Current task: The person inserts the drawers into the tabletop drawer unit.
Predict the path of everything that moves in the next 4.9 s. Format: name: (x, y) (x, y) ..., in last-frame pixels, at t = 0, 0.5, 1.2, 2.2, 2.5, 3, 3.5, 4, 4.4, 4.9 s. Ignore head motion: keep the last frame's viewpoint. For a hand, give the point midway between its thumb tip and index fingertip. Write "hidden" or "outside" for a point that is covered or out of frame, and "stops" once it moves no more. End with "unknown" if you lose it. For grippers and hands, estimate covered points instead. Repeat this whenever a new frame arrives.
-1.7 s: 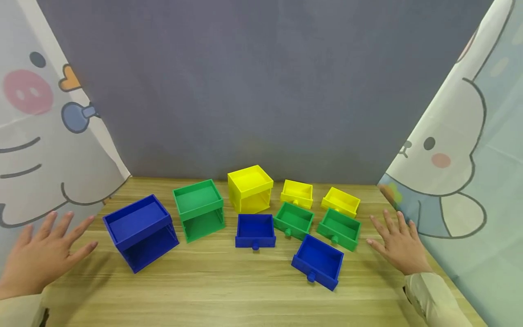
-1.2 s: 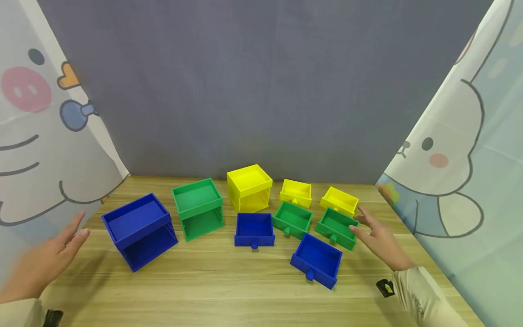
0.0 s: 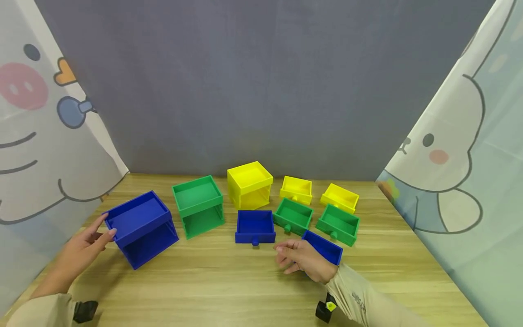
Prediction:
blue plastic drawer: (255, 227) (255, 227) (255, 227) (255, 227) (256, 227) (252, 232) (243, 242) (229, 249) (214, 254) (205, 257)
right hand: (275, 254) (265, 259) (258, 254) (252, 247) (252, 247) (250, 253) (243, 266) (232, 274) (220, 278) (211, 280)

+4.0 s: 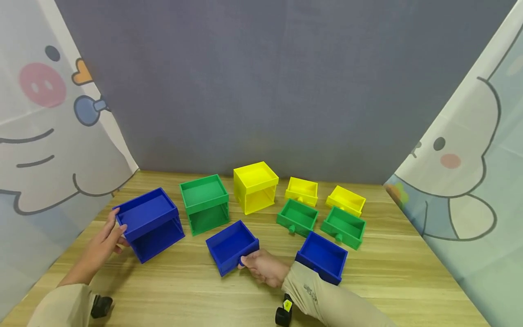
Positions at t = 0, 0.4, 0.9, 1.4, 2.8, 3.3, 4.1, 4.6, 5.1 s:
blue plastic drawer: (233, 247) (219, 251) (210, 254) (202, 259) (169, 257) stops
right hand: (236, 272) (224, 275) (214, 277) (206, 283) (169, 282) (166, 282) stops

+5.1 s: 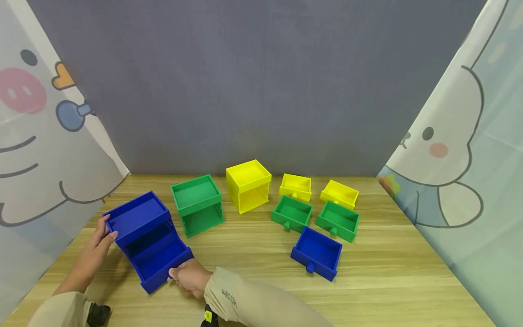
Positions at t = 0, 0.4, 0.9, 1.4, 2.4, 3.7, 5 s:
blue plastic drawer: (162, 261) (161, 258) (161, 257) (161, 256) (158, 253) (155, 251) (152, 248)
right hand: (160, 283) (161, 281) (161, 281) (161, 279) (160, 276) (161, 270) (152, 262)

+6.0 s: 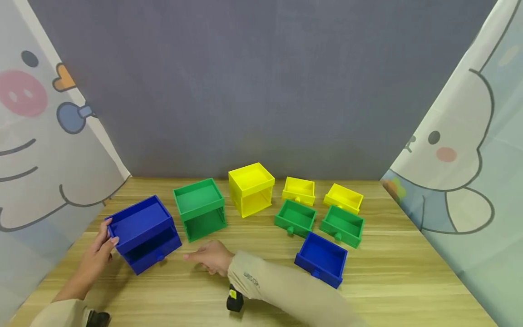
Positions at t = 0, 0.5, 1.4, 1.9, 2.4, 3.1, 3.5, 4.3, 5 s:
blue plastic drawer: (321, 259) (321, 259) (321, 259) (321, 259) (321, 258) (320, 256) (313, 253) (272, 249) (239, 240)
right hand: (185, 267) (239, 263) (307, 289) (318, 293) (314, 283) (315, 279) (309, 285) (275, 280) (241, 270)

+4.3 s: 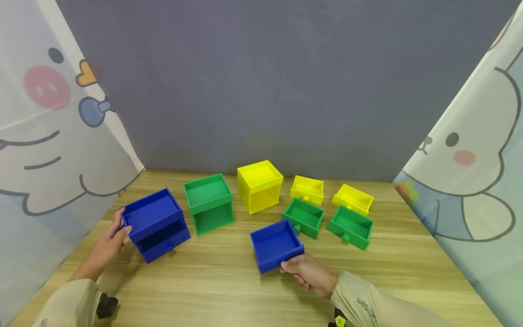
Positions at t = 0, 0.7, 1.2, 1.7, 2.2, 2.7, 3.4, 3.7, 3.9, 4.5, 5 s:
blue plastic drawer: (277, 245) (245, 235) (212, 241) (186, 249) (174, 249) (168, 251) (167, 249) stops
right hand: (279, 276) (246, 265) (212, 270) (185, 279) (172, 280) (166, 281) (164, 279) (163, 276) (163, 274) (164, 274) (167, 268)

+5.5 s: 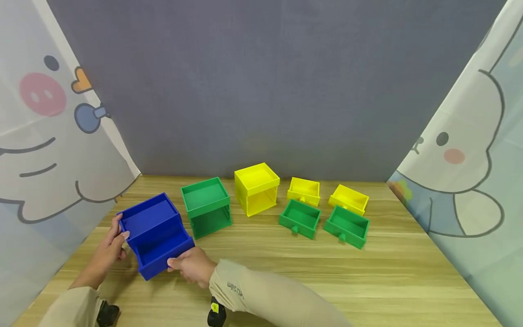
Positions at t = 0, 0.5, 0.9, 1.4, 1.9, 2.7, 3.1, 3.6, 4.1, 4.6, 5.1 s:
blue plastic drawer: (163, 248) (160, 246) (161, 246) (161, 245) (161, 242) (159, 243) (158, 241) (158, 241) stops
right hand: (160, 275) (158, 273) (161, 273) (161, 270) (161, 266) (160, 260) (159, 259) (158, 256) (157, 253) (158, 250) (163, 257)

